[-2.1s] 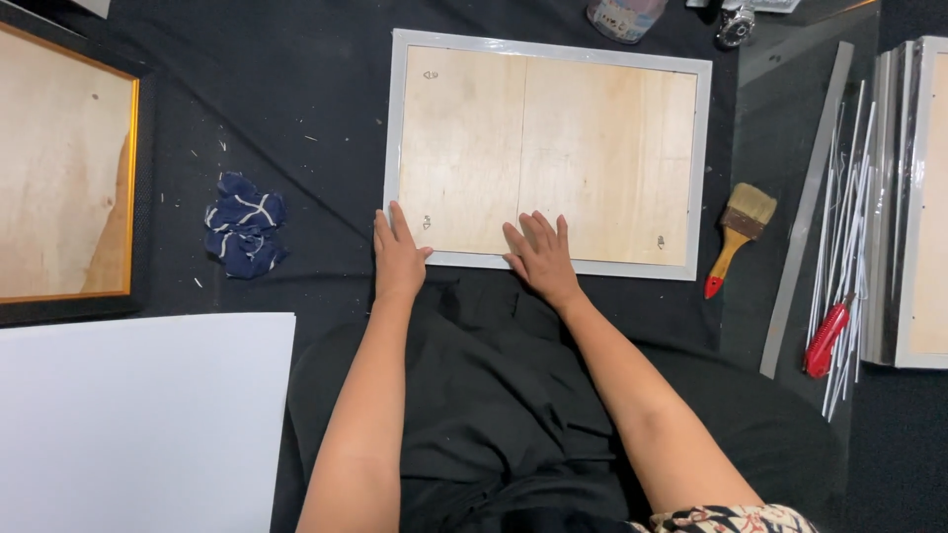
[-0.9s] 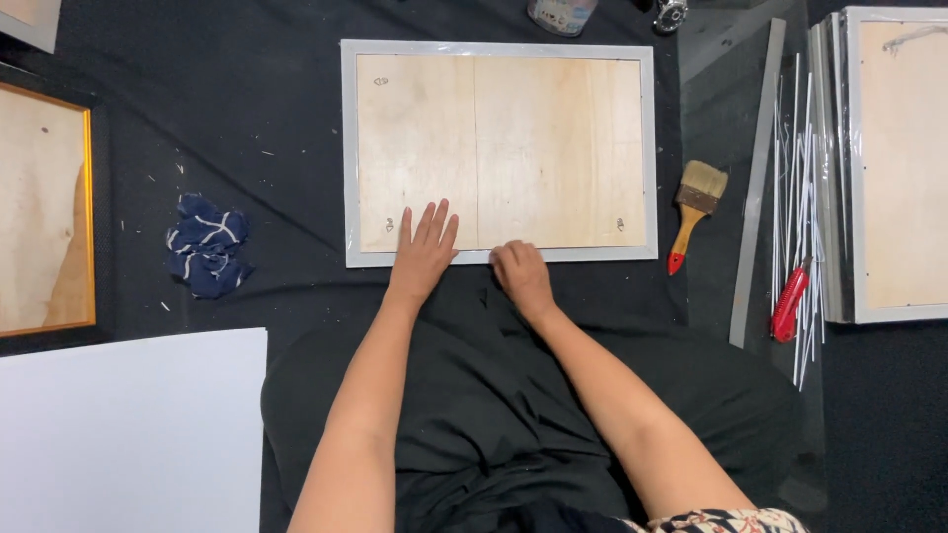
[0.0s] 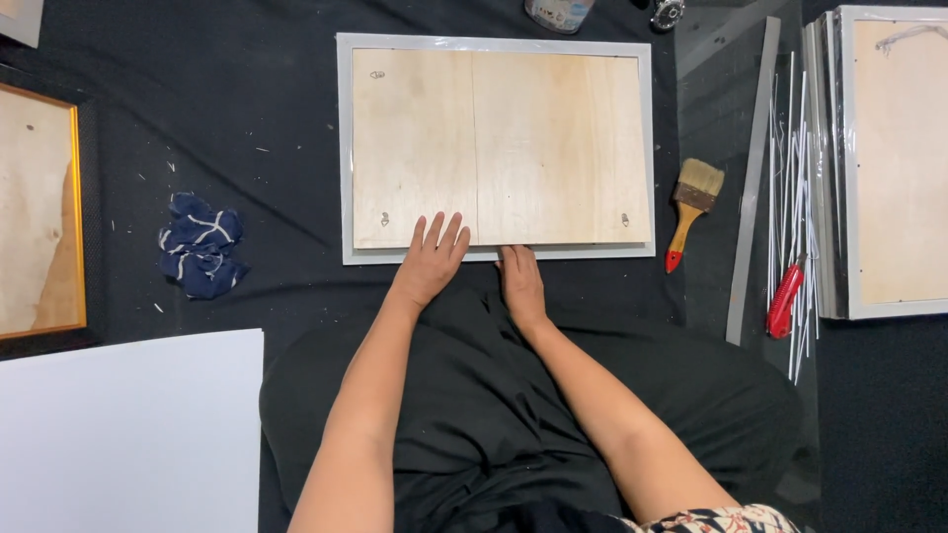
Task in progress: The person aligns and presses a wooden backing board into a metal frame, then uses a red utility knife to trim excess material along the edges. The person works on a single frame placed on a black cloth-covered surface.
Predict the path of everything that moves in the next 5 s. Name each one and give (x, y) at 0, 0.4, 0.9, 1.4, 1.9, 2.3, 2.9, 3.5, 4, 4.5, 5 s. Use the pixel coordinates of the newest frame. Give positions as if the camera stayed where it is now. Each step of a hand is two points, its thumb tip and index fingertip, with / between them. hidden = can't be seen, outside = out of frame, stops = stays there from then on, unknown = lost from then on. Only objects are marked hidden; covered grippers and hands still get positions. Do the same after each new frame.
left hand: (462, 243)/(467, 230) (461, 242)/(467, 227) (457, 241)/(468, 226) (455, 239)/(465, 225) (466, 243)/(474, 231) (467, 240)/(471, 229) (468, 242)/(472, 229) (462, 240)/(465, 229) (456, 250)/(465, 229) (390, 237)/(340, 208) (390, 242)/(347, 213)
right hand: (498, 260)/(502, 246) (496, 260)/(500, 249) (497, 262)/(501, 246) (541, 263)/(540, 257) (546, 256)/(533, 264) (499, 238)/(478, 270) (498, 235)/(477, 258) (542, 250)/(533, 259) (625, 241)/(635, 240) (614, 232)/(638, 227) (611, 233)/(637, 226)

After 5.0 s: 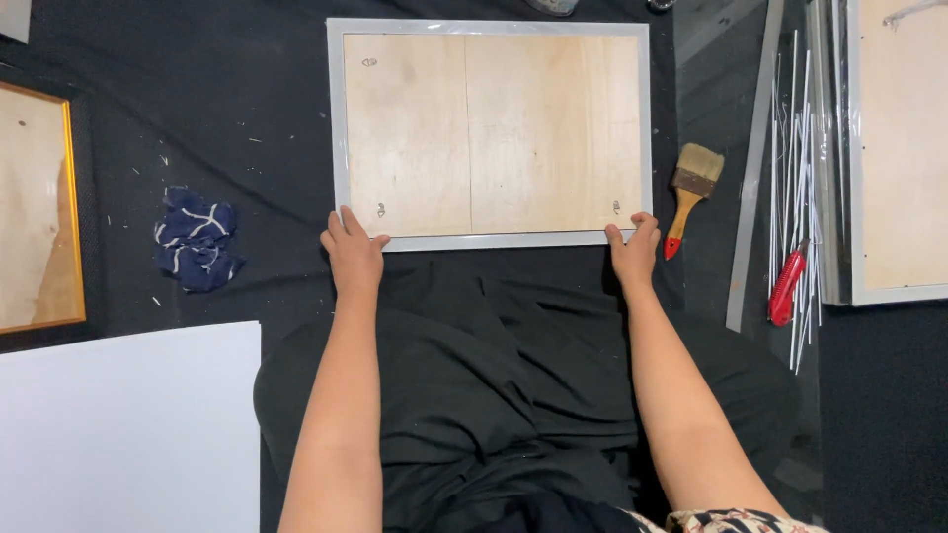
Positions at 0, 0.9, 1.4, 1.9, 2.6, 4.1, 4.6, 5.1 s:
left hand: (387, 239)/(342, 210) (400, 233)/(403, 215) (402, 233)/(383, 214) (401, 232)/(383, 215) (402, 231)/(381, 211) (401, 236)/(353, 200) (399, 234)/(350, 199) (407, 228)/(352, 190)
right hand: (609, 226)/(635, 219) (456, 261)/(458, 259) (410, 238)/(399, 261) (406, 239)/(409, 252) (402, 243)/(407, 249) (622, 230)/(659, 212) (628, 226)/(657, 211) (625, 227)/(645, 215)

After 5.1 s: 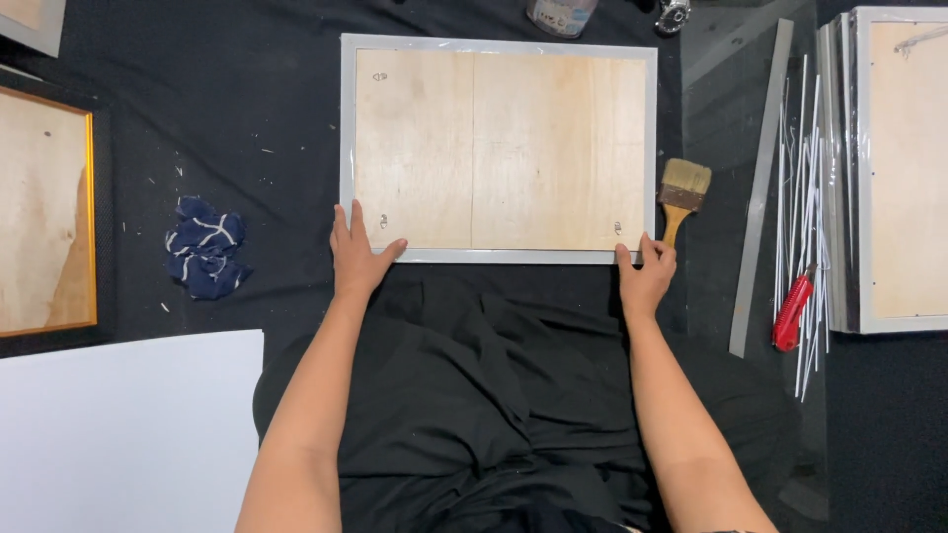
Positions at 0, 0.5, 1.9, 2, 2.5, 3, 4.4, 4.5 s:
plywood backing board: (501, 150) (498, 151) (498, 152) (499, 151) (497, 154) (491, 152) (478, 150) (489, 155)
left hand: (404, 242)/(352, 203) (406, 245)/(371, 210) (572, 234)/(586, 215) (571, 235)/(583, 217) (566, 237)/(579, 220) (562, 254)/(570, 223) (366, 224)/(325, 206) (365, 224)/(333, 208)
right hand: (623, 245)/(644, 234) (620, 247)/(653, 233) (590, 261)/(574, 279) (590, 249)/(575, 268) (589, 254)/(577, 268) (655, 259)/(648, 261) (610, 236)/(623, 234) (615, 229)/(625, 231)

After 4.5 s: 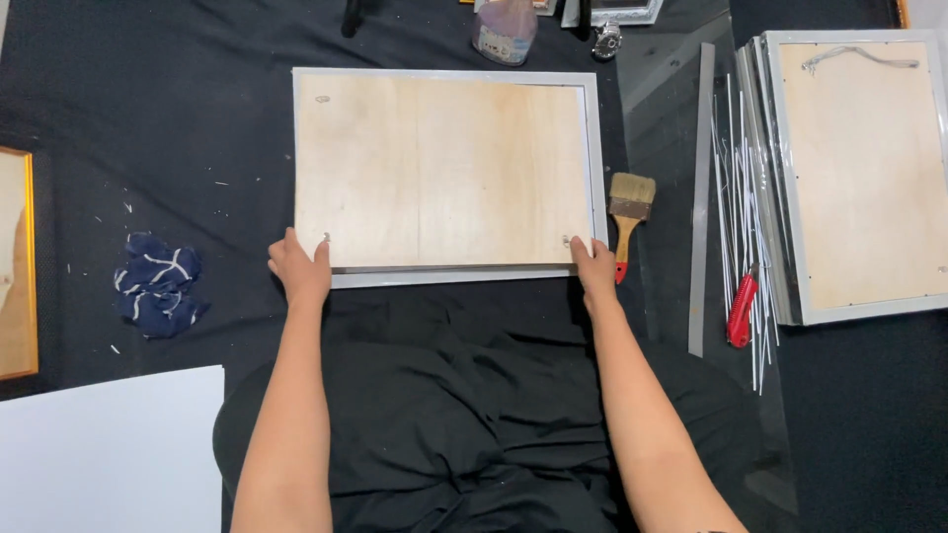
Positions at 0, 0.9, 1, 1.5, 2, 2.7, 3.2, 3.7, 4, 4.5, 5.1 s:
plywood backing board: (443, 173) (335, 195) (341, 200) (416, 189) (451, 175) (453, 168) stops
left hand: (322, 246)/(290, 232) (163, 285)/(196, 301) (163, 284)/(196, 304) (242, 248)/(260, 265) (310, 234)/(300, 216) (334, 233)/(307, 211) (331, 231)/(305, 212) (327, 228)/(302, 210) (327, 235)/(307, 215) (320, 243)/(302, 224) (326, 259)/(293, 228)
right hand: (569, 237)/(579, 239) (526, 234)/(525, 208) (533, 242)/(531, 213) (575, 225)/(583, 207) (604, 220)/(606, 202) (579, 220)/(594, 197) (566, 253)/(580, 211) (565, 253)/(581, 213) (575, 252)/(582, 215) (565, 258)/(578, 216) (569, 244)/(576, 215)

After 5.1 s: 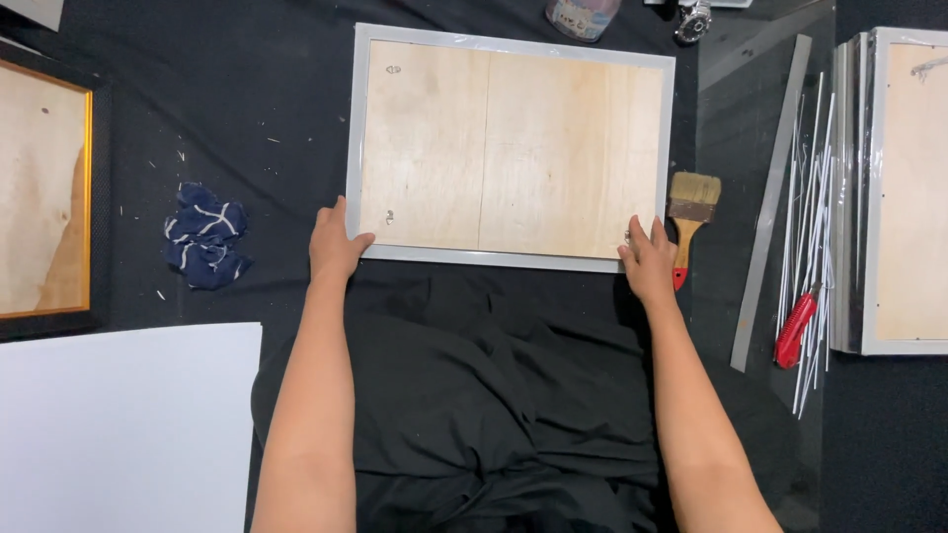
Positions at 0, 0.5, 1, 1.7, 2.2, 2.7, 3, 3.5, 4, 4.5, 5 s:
plywood backing board: (512, 150) (513, 151) (510, 150) (508, 150) (500, 155) (500, 153) (493, 155) (490, 161) (495, 154) stops
left hand: (371, 234)/(340, 199) (389, 249)/(345, 205) (403, 247)/(350, 211) (390, 238)/(347, 208) (513, 266)/(515, 217) (568, 293)/(566, 237) (604, 199)/(602, 160) (585, 185)/(594, 130) (582, 175)/(576, 105) (528, 210)/(511, 140) (494, 241)/(485, 165)
right hand: (620, 244)/(631, 215) (611, 254)/(631, 221) (610, 255)/(634, 224) (604, 255)/(633, 225) (609, 258)/(637, 233) (629, 249)/(644, 231) (625, 243)/(642, 222) (649, 222)/(657, 210) stops

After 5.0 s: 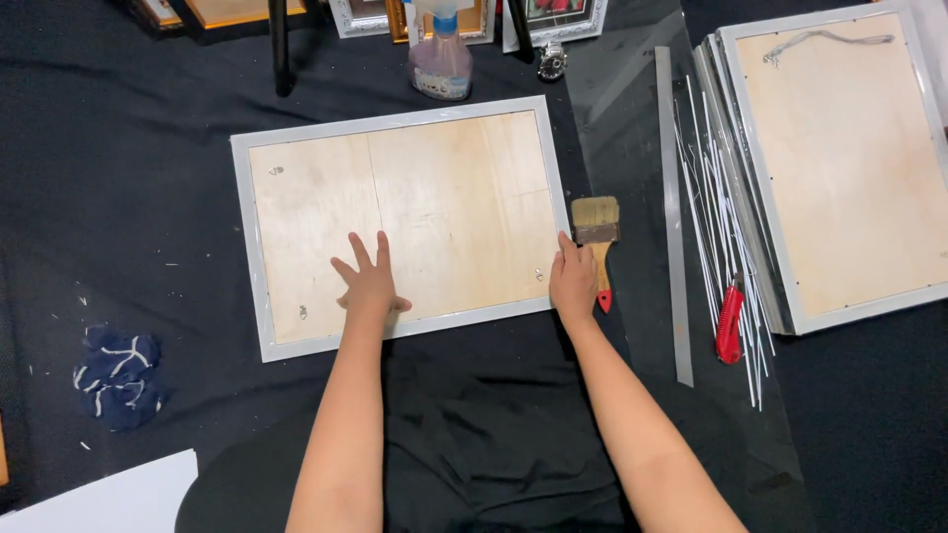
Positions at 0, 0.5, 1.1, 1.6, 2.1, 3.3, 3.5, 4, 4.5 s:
paintbrush with red-tipped wooden handle: (598, 244) (596, 248) (602, 284) (542, 323) (498, 325) (493, 296) (490, 309) (409, 330) (403, 328)
left hand: (405, 311)/(381, 239) (401, 318)/(375, 245) (364, 348)/(333, 329) (358, 361)/(339, 338) (407, 370)/(395, 331) (415, 367)/(400, 323) (412, 355)/(394, 318) (329, 378)/(309, 332) (335, 375)/(313, 331)
right hand: (560, 254)/(560, 236) (605, 274)/(612, 259) (584, 318)/(578, 287) (495, 327)/(492, 310) (430, 332)/(443, 314) (433, 314)/(433, 305) (417, 314)/(433, 308) (339, 344)/(356, 330) (336, 342)/(352, 332)

